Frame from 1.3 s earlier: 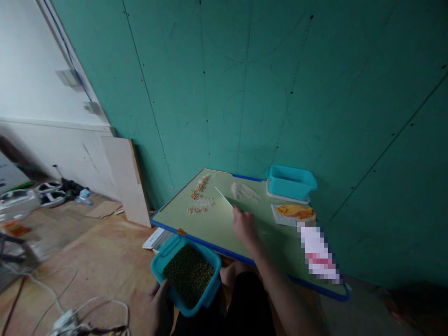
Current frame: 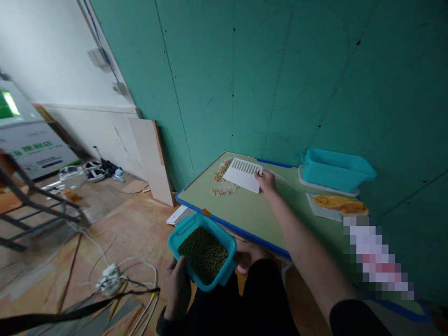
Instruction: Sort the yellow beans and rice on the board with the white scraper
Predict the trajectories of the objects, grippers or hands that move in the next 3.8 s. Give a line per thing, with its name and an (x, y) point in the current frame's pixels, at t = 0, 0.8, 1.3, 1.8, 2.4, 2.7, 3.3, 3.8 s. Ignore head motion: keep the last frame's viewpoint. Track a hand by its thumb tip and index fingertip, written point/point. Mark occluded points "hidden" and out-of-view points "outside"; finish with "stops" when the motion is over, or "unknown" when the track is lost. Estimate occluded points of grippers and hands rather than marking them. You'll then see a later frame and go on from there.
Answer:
white slotted scraper: (243, 175) (235, 179) (233, 179) (232, 182) (228, 184) (231, 180) (249, 186) (249, 187)
teal container of beans: (202, 251) (197, 250) (206, 253) (210, 254) (211, 255) (210, 254) (215, 255) (216, 255)
left hand: (189, 255)/(190, 256) (185, 254)/(186, 256) (193, 256)/(192, 254) (197, 257)/(196, 255) (197, 257)/(197, 255) (198, 256)/(197, 254) (204, 259)/(202, 259) (205, 259)/(204, 257)
right hand: (254, 173)/(254, 176) (246, 176)/(248, 179) (244, 176)/(246, 179) (242, 178)/(244, 180) (238, 180)/(241, 181) (241, 176)/(244, 177) (261, 184)/(264, 185) (260, 186)/(263, 185)

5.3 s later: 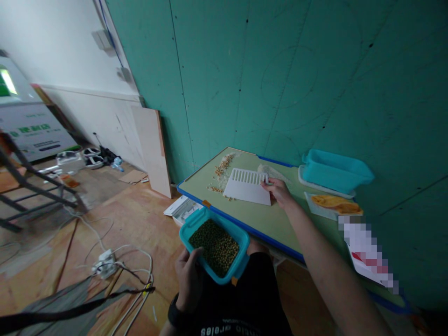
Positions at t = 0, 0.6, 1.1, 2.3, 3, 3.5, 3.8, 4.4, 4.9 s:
white slotted scraper: (247, 187) (246, 188) (238, 202) (217, 175) (215, 175) (213, 177) (209, 178) (203, 181) (204, 183)
teal container of beans: (214, 245) (214, 244) (214, 244) (195, 233) (194, 232) stops
left hand: (203, 247)/(204, 248) (203, 247)/(203, 248) (202, 248)/(202, 249) (180, 234)/(180, 239) (180, 233)/(179, 238) unknown
right hand: (259, 184)/(261, 184) (258, 188)/(260, 187) (253, 203)/(254, 202) (226, 176)/(229, 179) (224, 178)/(226, 180) (222, 180)/(224, 183) (219, 182)/(221, 184) (214, 185)/(214, 184) (215, 186)/(216, 186)

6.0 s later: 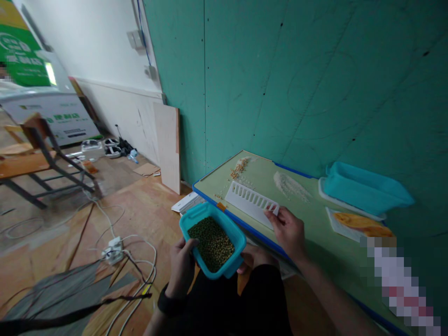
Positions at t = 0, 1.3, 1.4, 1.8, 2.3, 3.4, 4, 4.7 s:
white slotted scraper: (252, 203) (234, 194) (232, 194) (227, 192) (224, 191) (215, 200) stops
teal container of beans: (213, 241) (204, 232) (203, 231) (204, 232) (204, 232) (205, 234) (206, 234) (207, 237)
left hand: (199, 240)/(197, 243) (190, 232)/(189, 236) (190, 233)/(189, 237) (191, 232)/(190, 235) (191, 232)/(189, 238) (192, 234)/(190, 239) (193, 234)/(191, 239) (193, 238)/(192, 240)
right hand: (266, 212)/(266, 212) (246, 202)/(246, 203) (244, 201)/(245, 202) (239, 199)/(239, 199) (235, 198)/(235, 198) (235, 212)/(230, 206) (235, 216)/(228, 210) (235, 218)/(223, 211)

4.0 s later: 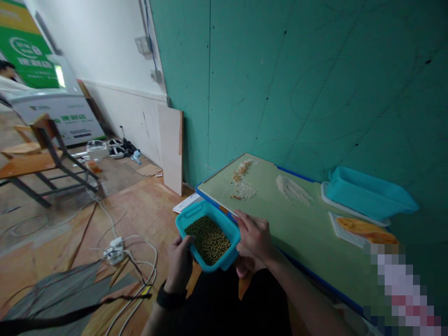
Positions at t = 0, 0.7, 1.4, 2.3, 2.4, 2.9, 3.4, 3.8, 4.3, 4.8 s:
white slotted scraper: (218, 203) (216, 203) (243, 182) (242, 182) (241, 182) (240, 182) (238, 182) (236, 182) (234, 182) (238, 182)
teal container of beans: (209, 236) (209, 239) (217, 247) (213, 245) (212, 245) (213, 244) (211, 243) (210, 242) (212, 241) (220, 236)
left hand: (195, 236)/(193, 240) (196, 240)/(194, 242) (203, 243)/(202, 245) (200, 245)/(196, 253) (200, 246)/(198, 249) (201, 245)/(198, 249) unknown
right hand: (237, 219)/(230, 212) (237, 221)/(226, 213) (253, 184)/(253, 185) (251, 186)/(252, 188) (251, 186)/(251, 187) (249, 186)/(250, 188) stops

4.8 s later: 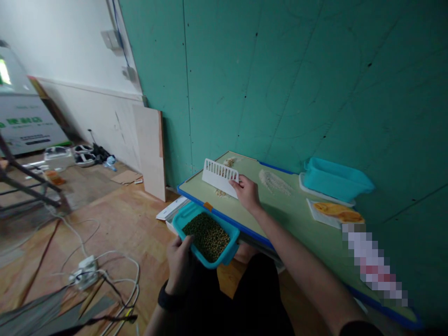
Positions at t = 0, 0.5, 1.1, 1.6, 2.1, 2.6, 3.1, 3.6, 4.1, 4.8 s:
white slotted scraper: (221, 177) (218, 179) (213, 181) (211, 183) (210, 186) (208, 202) (225, 169) (224, 167) (222, 169) (218, 173)
left hand: (195, 233)/(194, 236) (193, 242)/(195, 250) (194, 242)/(197, 248) (194, 241)/(195, 250) (194, 241)/(197, 246) (195, 241)/(198, 242) (195, 242)/(198, 244) (195, 243)/(199, 244) stops
right hand: (230, 181)/(230, 181) (228, 182)/(229, 183) (224, 185)/(225, 184) (223, 186)/(225, 187) (222, 191)/(223, 189) (224, 213)/(221, 210) (237, 169)/(238, 172) (233, 169)/(233, 169) (232, 169)/(233, 171) (229, 172)/(229, 174)

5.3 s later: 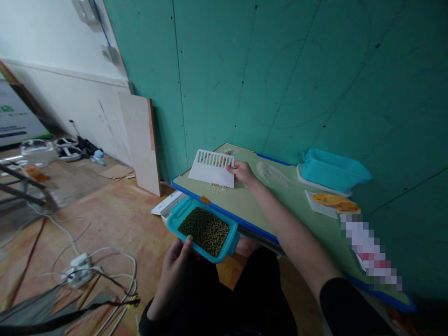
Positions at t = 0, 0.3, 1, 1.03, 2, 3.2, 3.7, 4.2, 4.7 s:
white slotted scraper: (212, 168) (211, 169) (208, 173) (208, 173) (204, 176) (235, 182) (234, 193) (230, 193) (227, 196)
left hand: (192, 239)/(195, 242) (192, 239)/(196, 243) (192, 239)/(195, 245) (191, 239)/(195, 245) (192, 239)/(196, 243) (194, 237)/(197, 238) (194, 235)/(196, 242) (193, 233)/(195, 240) (194, 230)/(195, 239)
right hand: (224, 167)/(224, 168) (222, 167)/(223, 169) (221, 171)/(220, 172) (221, 172)/(220, 172) (217, 173)/(217, 174) (248, 189)/(248, 190) (245, 200)/(245, 203) (241, 200)/(241, 202) (240, 204)/(239, 205)

